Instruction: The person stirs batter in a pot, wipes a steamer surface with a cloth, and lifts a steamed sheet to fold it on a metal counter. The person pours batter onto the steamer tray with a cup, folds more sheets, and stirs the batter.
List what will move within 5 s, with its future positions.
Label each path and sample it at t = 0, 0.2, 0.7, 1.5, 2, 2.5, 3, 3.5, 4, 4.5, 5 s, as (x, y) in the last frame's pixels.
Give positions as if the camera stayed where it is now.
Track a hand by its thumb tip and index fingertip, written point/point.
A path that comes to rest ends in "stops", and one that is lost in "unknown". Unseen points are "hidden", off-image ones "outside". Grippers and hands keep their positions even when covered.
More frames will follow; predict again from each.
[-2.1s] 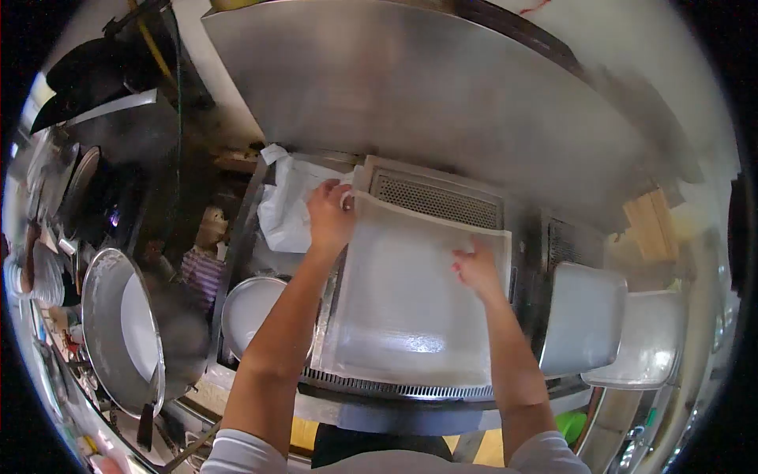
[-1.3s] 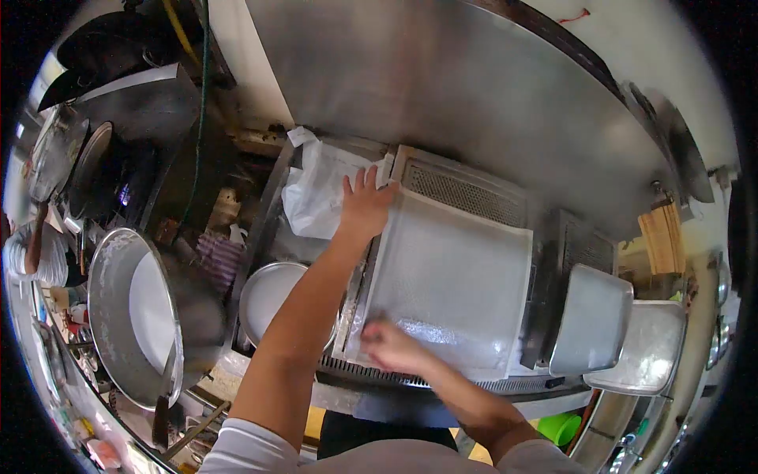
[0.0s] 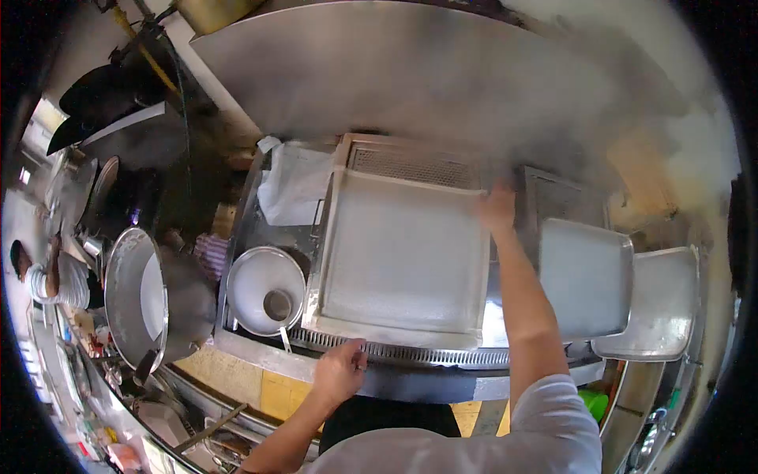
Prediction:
long ladle with wooden handle: (154, 346) (154, 346) (154, 346) (154, 346) (154, 346) (154, 346) (154, 346) (131, 325) (134, 357) (153, 316) (141, 348)
left hand: (363, 358)/(360, 345) (358, 370)/(357, 360) (322, 363)/(323, 350) (329, 385)/(328, 374) (443, 399)/(445, 388) (400, 377)/(408, 372) (183, 404)/(181, 396) (142, 378)/(142, 371) stops
right hand: (481, 196)/(495, 187) (475, 199)/(491, 179) (462, 317)/(484, 294) (445, 331)/(448, 325) (547, 313)/(546, 309) (403, 403)/(399, 398) (159, 411)/(128, 395) (125, 342)/(127, 336) (121, 379)/(127, 377) (163, 352)/(167, 345) (125, 365)/(129, 357)

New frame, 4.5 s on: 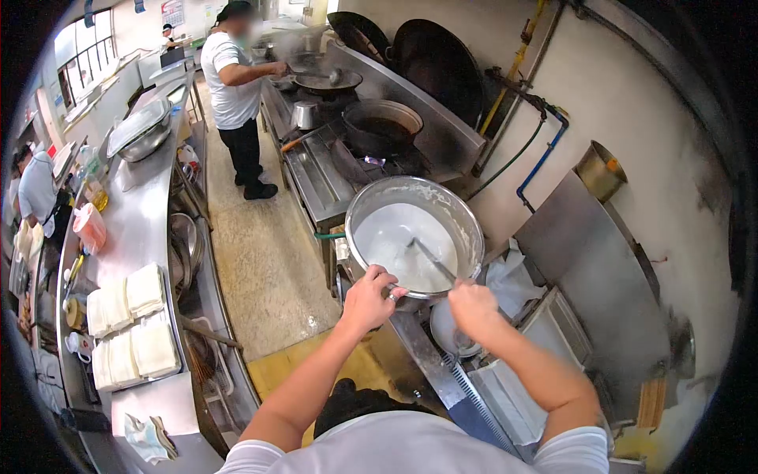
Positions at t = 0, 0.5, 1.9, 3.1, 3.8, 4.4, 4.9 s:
long ladle with wooden handle: (438, 265) (452, 281) (461, 280) (459, 266) (471, 274) (425, 212) (384, 198)
small metal cup with handle: (462, 340) (462, 340) (462, 340) (462, 340) (462, 340) (469, 326) (468, 209)
left hand: (404, 292)/(394, 284) (404, 290)/(393, 283) (404, 290)/(395, 282) (427, 302)/(422, 289) (500, 285)/(504, 283) (437, 204)/(441, 196) (387, 185)/(388, 178)
right hand: (461, 302)/(463, 300) (483, 288)/(493, 289) (485, 288)/(495, 291) (488, 342)/(492, 325) (466, 356)/(471, 352) (464, 343)/(461, 344) (473, 233)/(472, 239)

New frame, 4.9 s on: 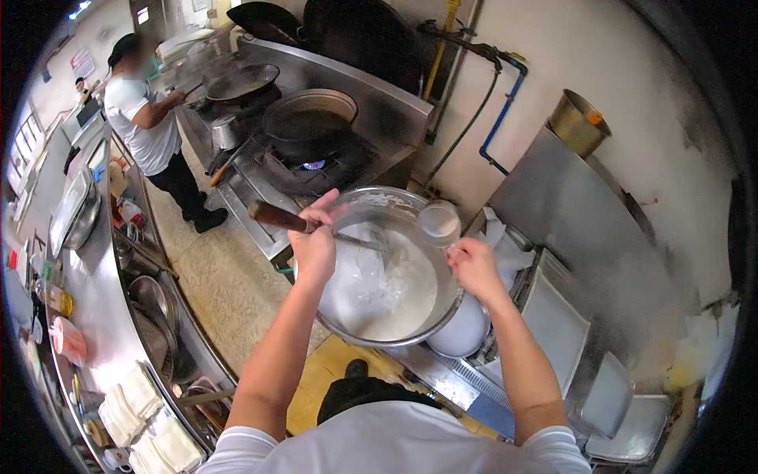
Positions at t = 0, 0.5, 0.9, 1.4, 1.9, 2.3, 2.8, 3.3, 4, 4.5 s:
long ladle with wooden handle: (332, 233) (294, 283) (295, 295) (313, 295) stops
small metal cup with handle: (438, 223) (376, 229) (367, 253) (381, 248) (506, 282) (570, 334) (571, 344) (560, 356) (583, 332) (598, 338)
left hand: (329, 226)/(327, 222) (295, 280)/(292, 278) (301, 290)/(298, 285) (314, 346)/(302, 335) (457, 360)/(456, 354) (511, 371)/(512, 364) (526, 384)/(525, 379) (514, 377)/(514, 372) (511, 369)/(513, 364) (542, 360)/(537, 335)
right hand: (452, 252)/(451, 257) (396, 246)/(397, 245) (383, 272)/(382, 265) (403, 269)/(408, 275) (520, 305)/(521, 312) (567, 350)/(567, 357) (565, 359)/(564, 363) (554, 375)/(555, 375) (574, 350)/(576, 345) (582, 366)/(587, 352)

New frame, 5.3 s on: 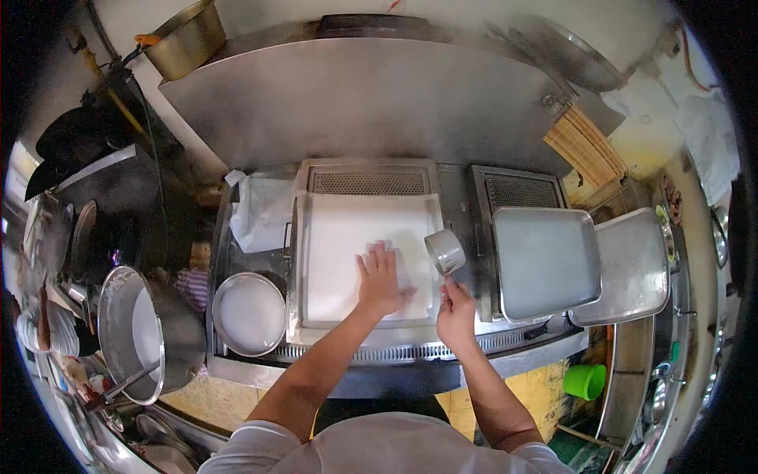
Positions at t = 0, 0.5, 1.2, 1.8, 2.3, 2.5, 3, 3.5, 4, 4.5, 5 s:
small metal cup with handle: (444, 250) (411, 277) (235, 318) (238, 325) stops
steel steamer lid: hidden hidden hidden outside outside outside outside outside outside (347, 407) (404, 298)
blue and white striped towel: hidden hidden hidden outside outside outside outside outside outside (325, 411) (407, 278)
left hand: (414, 289)/(387, 248) (278, 294)/(259, 279) (243, 374)/(233, 362) (259, 420)/(246, 412) (250, 473)/(244, 469) outside outside outside outside outside (326, 402)/(316, 386)
right hand: (449, 301)/(445, 277) (430, 323)/(426, 297) (258, 342)/(249, 339) (263, 394)/(255, 377) (251, 473)/(238, 465) outside outside outside outside (353, 425)/(357, 411) (420, 288)/(432, 277)

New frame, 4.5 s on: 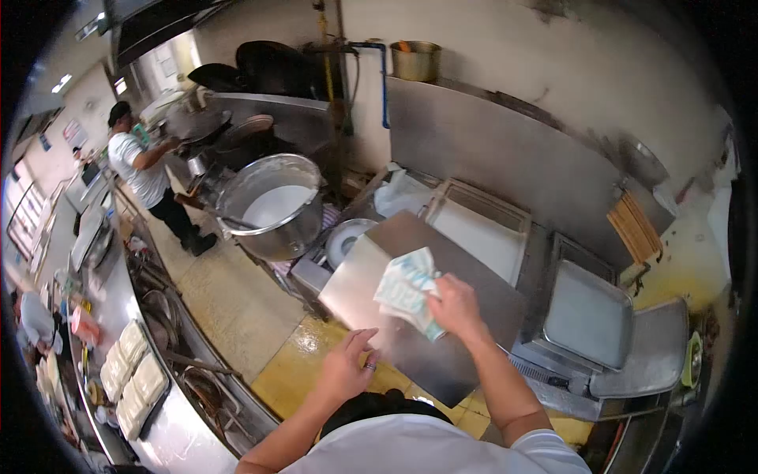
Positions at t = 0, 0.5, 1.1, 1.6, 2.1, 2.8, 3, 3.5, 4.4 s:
steel steamer lid: (420, 302) (486, 271) (469, 233) (466, 238) (466, 237) (468, 250) stops
blue and white striped towel: (409, 290) (494, 252) (482, 213) (476, 220) stops
left hand: (376, 355)/(374, 332) (407, 293)/(408, 278) (390, 250)/(392, 239) (394, 243)/(397, 233) (400, 248)/(402, 239) (381, 353)/(376, 345) (359, 383)/(350, 374) outside outside
right hand: (430, 296)/(437, 289) (502, 252)/(510, 253) (484, 206)/(493, 210) (478, 213)/(490, 214) (478, 223)/(487, 217) (394, 348)/(390, 335) (375, 380)/(368, 369) outside/(311, 471) outside

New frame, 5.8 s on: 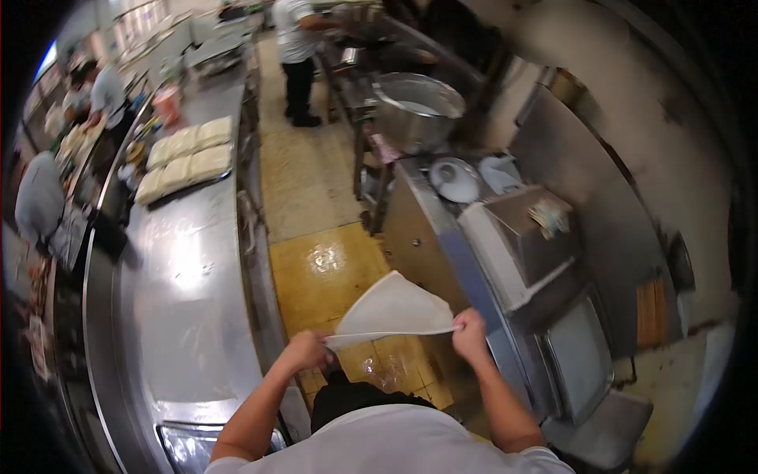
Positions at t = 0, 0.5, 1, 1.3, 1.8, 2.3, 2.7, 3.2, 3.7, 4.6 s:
white steaming cloth: (391, 310) (490, 391) (636, 343) (615, 348) (585, 349) (585, 352) (580, 355) (607, 360) stops
left hand: (325, 354)/(336, 349) (544, 389)/(547, 393) (661, 280)/(663, 253) (614, 308)/(617, 298) (564, 343)/(564, 342) (567, 349)/(562, 340) (560, 349)/(559, 343) (621, 362)/(622, 361) (621, 351)/(629, 353) (623, 348)/(631, 350)
right hand: (460, 324)/(456, 325) (499, 402)/(502, 386) (640, 405)/(641, 401) (615, 407)/(620, 400) (568, 382)/(572, 376) (572, 379)/(578, 375) (574, 388)/(585, 385) (603, 365)/(601, 359) (600, 365)/(600, 357) (602, 358)/(600, 354)

